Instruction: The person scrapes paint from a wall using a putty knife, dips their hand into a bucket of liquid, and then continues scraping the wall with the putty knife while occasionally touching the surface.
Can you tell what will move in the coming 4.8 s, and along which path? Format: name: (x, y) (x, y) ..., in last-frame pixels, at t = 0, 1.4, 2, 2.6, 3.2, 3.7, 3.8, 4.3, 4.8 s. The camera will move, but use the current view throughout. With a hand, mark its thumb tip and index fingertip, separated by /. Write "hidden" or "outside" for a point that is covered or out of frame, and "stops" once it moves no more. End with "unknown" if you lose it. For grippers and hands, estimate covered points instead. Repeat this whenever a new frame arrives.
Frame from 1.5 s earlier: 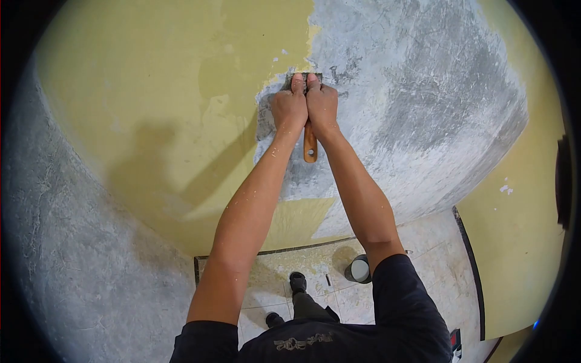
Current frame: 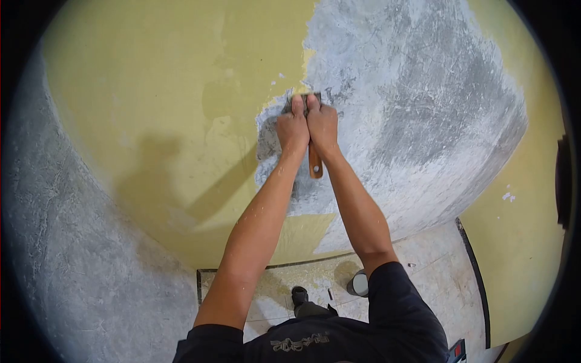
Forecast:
left hand: (296, 97)/(304, 122) (294, 96)/(307, 114) (295, 90)/(307, 107) (293, 93)/(309, 110) (292, 87)/(305, 104) (302, 111)/(310, 137) (301, 111)/(307, 136) (300, 104)/(309, 125) (302, 102)/(304, 125)
right hand: (313, 99)/(309, 116) (309, 97)/(309, 113) (311, 91)/(310, 107) (311, 93)/(310, 111) (309, 88)/(309, 105) (315, 128)/(313, 127) (313, 128)/(311, 127) (309, 121)/(309, 117) (310, 118)/(314, 113)

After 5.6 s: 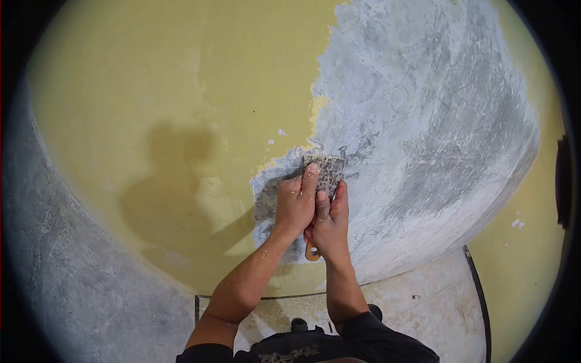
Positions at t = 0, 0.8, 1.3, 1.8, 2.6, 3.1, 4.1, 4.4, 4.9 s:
putty knife with wooden handle: (318, 204) (329, 203) (332, 196) (327, 194) (316, 206) (313, 206) (315, 211) (312, 211) (307, 208)
left hand: (315, 163)/(316, 192) (324, 160)/(322, 192) (327, 157)/(327, 189) (318, 155)/(322, 186) (310, 163)/(309, 192) (313, 162)/(306, 188) (308, 166)/(307, 191) (307, 170)/(304, 194) (302, 168)/(300, 193)
right hand: (321, 186)/(327, 174) (332, 185)/(333, 177) (336, 182)/(336, 173) (329, 179)/(332, 168) (318, 189)/(322, 178) (318, 186)/(322, 177) (316, 191)/(320, 182) (313, 192)/(318, 184) (309, 191)/(314, 185)

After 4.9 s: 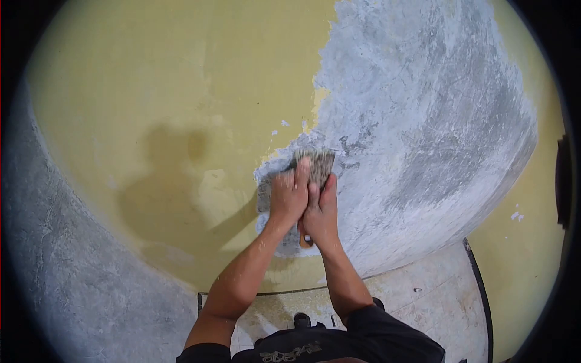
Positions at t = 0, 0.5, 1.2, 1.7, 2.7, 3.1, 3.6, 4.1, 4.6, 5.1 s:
putty knife with wooden handle: (310, 197) (299, 202) (291, 202) (292, 206) (290, 180) (293, 172) (289, 180) (300, 307) (309, 308) (279, 220)
left hand: (305, 158)/(303, 183) (291, 165)/(294, 189) (282, 166)/(285, 191) (283, 167)/(284, 190) (282, 139)/(285, 157) (289, 133)/(290, 159) (278, 137)/(281, 154) (286, 279)/(294, 297) (304, 287)/(307, 297) (275, 194)/(281, 209)
right hand: (312, 180)/(317, 175) (300, 189)/(307, 179) (291, 191)/(297, 180) (293, 191)/(298, 180) (290, 169)/(296, 161) (293, 157)/(293, 154) (285, 167)/(286, 165) (296, 303)/(296, 303) (309, 300)/(306, 299) (279, 210)/(277, 208)

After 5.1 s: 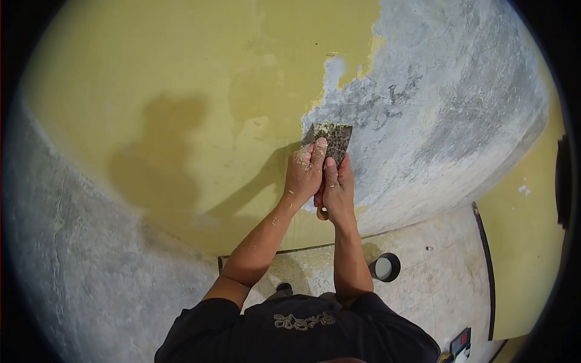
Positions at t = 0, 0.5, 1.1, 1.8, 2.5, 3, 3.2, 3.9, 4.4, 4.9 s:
putty knife with wooden handle: (328, 169) (327, 167) (326, 165) (324, 168) (325, 164) (325, 133) (329, 154) (344, 117) (350, 157) (360, 118)
left hand: (323, 142)/(326, 158) (321, 135)/(324, 151) (315, 127)/(318, 150) (315, 122)/(314, 143) (320, 118)/(320, 134) (321, 92)/(323, 115) (322, 105)/(322, 124) (348, 83)/(340, 98) (350, 115)/(346, 125) (360, 79)/(354, 100)
right hand: (331, 158)/(325, 157) (327, 152)/(325, 149) (325, 148)/(320, 152) (323, 146)/(321, 151) (325, 140)/(322, 137) (326, 121)/(321, 117) (328, 133)/(323, 127) (346, 107)/(337, 99) (351, 136)/(346, 131) (363, 108)/(354, 106)

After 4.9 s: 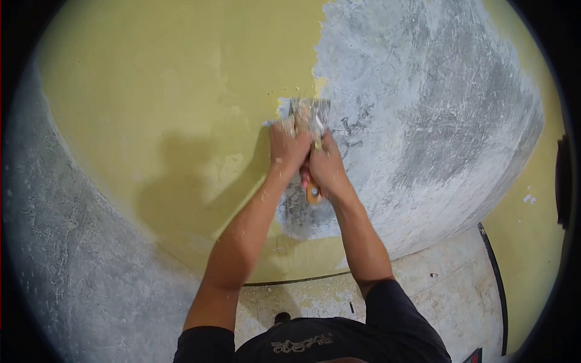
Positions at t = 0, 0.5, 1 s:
putty knife with wooden handle: (311, 150) (314, 146) (314, 103)
left hand: (308, 118)/(309, 135) (307, 116)/(307, 133) (301, 81)/(298, 92)
right hand: (311, 141)/(305, 141) (310, 138)/(303, 135) (311, 94)/(303, 106)

